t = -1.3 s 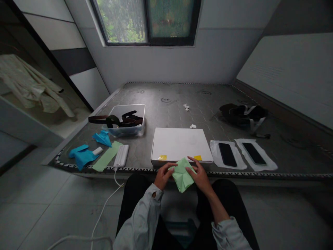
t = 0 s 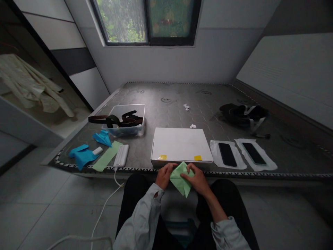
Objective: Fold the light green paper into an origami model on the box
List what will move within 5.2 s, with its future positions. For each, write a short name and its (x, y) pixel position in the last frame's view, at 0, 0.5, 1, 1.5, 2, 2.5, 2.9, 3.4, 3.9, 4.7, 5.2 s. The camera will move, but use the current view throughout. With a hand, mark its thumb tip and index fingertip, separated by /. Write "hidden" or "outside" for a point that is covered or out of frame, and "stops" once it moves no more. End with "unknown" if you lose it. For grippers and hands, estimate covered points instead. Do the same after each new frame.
light green origami paper: (182, 178) (181, 180) (183, 182) (179, 173) (180, 171) (182, 169) (185, 166) (185, 167) (180, 172) (175, 169) (174, 161)
left hand: (174, 166)/(177, 166) (175, 170)/(176, 175) (172, 164)/(181, 171) (174, 167)/(175, 167) (176, 168)/(178, 168) (176, 169)/(176, 162) (179, 172)/(177, 169) (178, 170)/(176, 168) (176, 167)/(175, 167) (168, 162)/(173, 162) (179, 169)/(178, 164)
right hand: (182, 174)/(189, 174) (189, 169)/(182, 160) (186, 168)/(188, 167) (190, 180)/(182, 170) (187, 167)/(188, 164) (183, 167)/(183, 170) (185, 166)/(184, 167) (182, 168)/(182, 165) (181, 169)/(180, 171) (180, 173)/(177, 169) (181, 168)/(178, 163)

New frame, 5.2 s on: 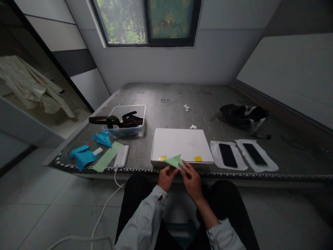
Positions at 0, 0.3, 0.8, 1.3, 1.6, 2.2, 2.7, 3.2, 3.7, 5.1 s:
light green origami paper: (174, 162) (176, 160) (176, 163) (176, 165) (178, 169) (179, 168) (179, 169) (180, 171) (183, 172) (180, 174)
left hand: (179, 169)/(178, 165) (176, 168)/(177, 164) (173, 167)/(175, 168) (176, 171)/(179, 167) (174, 170)/(176, 165) (170, 168)/(175, 165) (172, 168)/(176, 165) (175, 171)/(177, 166) (179, 176)/(180, 168) (172, 166)/(174, 165)
right hand: (181, 169)/(178, 164) (180, 170)/(179, 163) (178, 171)/(187, 158) (179, 172)/(175, 163) (182, 170)/(179, 165) (187, 170)/(181, 163) (184, 177)/(180, 165) (184, 176)/(181, 167) (186, 171)/(182, 168) (192, 167)/(189, 164)

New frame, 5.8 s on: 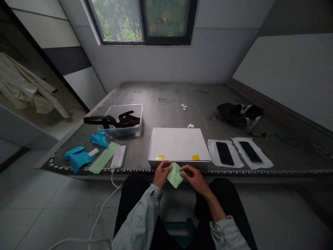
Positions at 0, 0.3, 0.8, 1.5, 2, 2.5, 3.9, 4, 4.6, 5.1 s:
light green origami paper: (175, 175) (175, 169) (178, 167) (180, 167) (179, 169) (177, 166) (178, 173) (178, 173) (177, 167) (178, 163)
left hand: (173, 166)/(172, 164) (169, 163)/(173, 164) (170, 164)/(175, 162) (177, 169)/(176, 167) (177, 169)/(174, 162) (177, 169)/(177, 162) (175, 168)/(176, 167) (175, 168)/(176, 168) (169, 164)/(169, 164) (167, 162)/(165, 164)
right hand: (180, 175)/(180, 170) (181, 173)/(179, 170) (181, 174)/(179, 168) (185, 165)/(182, 160) (182, 166)/(183, 162) (177, 172)/(176, 162) (182, 168)/(186, 171) (182, 168)/(186, 172) (185, 165)/(193, 172) (189, 163)/(194, 166)

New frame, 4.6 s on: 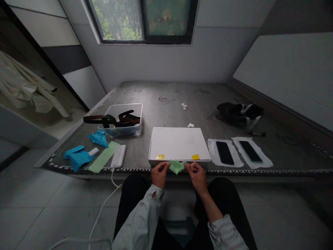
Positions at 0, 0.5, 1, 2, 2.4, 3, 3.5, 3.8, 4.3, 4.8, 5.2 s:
left hand: (169, 164)/(169, 164) (167, 162)/(165, 164) (168, 164)/(169, 165) (173, 166)/(173, 167) (174, 169)/(176, 169) (174, 169)/(175, 169) (174, 169)/(173, 169) (174, 168)/(171, 169) (175, 168)/(171, 170) (177, 169)/(173, 160) (176, 170)/(177, 166)
right hand: (186, 164)/(193, 172) (189, 162)/(195, 166) (187, 164)/(187, 160) (182, 167)/(181, 164) (181, 167)/(182, 162) (182, 167)/(181, 161) (183, 168)/(182, 167) (184, 167)/(183, 167) (183, 167)/(185, 166) (183, 167)/(183, 166) (180, 170)/(180, 170)

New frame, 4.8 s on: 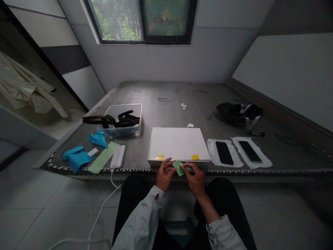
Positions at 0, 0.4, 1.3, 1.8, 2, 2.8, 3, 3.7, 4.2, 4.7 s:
left hand: (177, 169)/(173, 160) (176, 171)/(177, 167) (171, 164)/(170, 163) (175, 166)/(173, 163) (174, 165)/(172, 164) (174, 166)/(173, 167) (172, 164)/(170, 166) (177, 168)/(176, 168) (174, 164)/(174, 164) (170, 161)/(171, 165)
right hand: (183, 167)/(183, 166) (180, 171)/(180, 170) (177, 174)/(176, 164) (182, 168)/(180, 165) (183, 167)/(181, 165) (181, 169)/(178, 166) (180, 169)/(179, 165) (181, 165)/(180, 170) (188, 161)/(186, 164) (192, 159)/(189, 163)

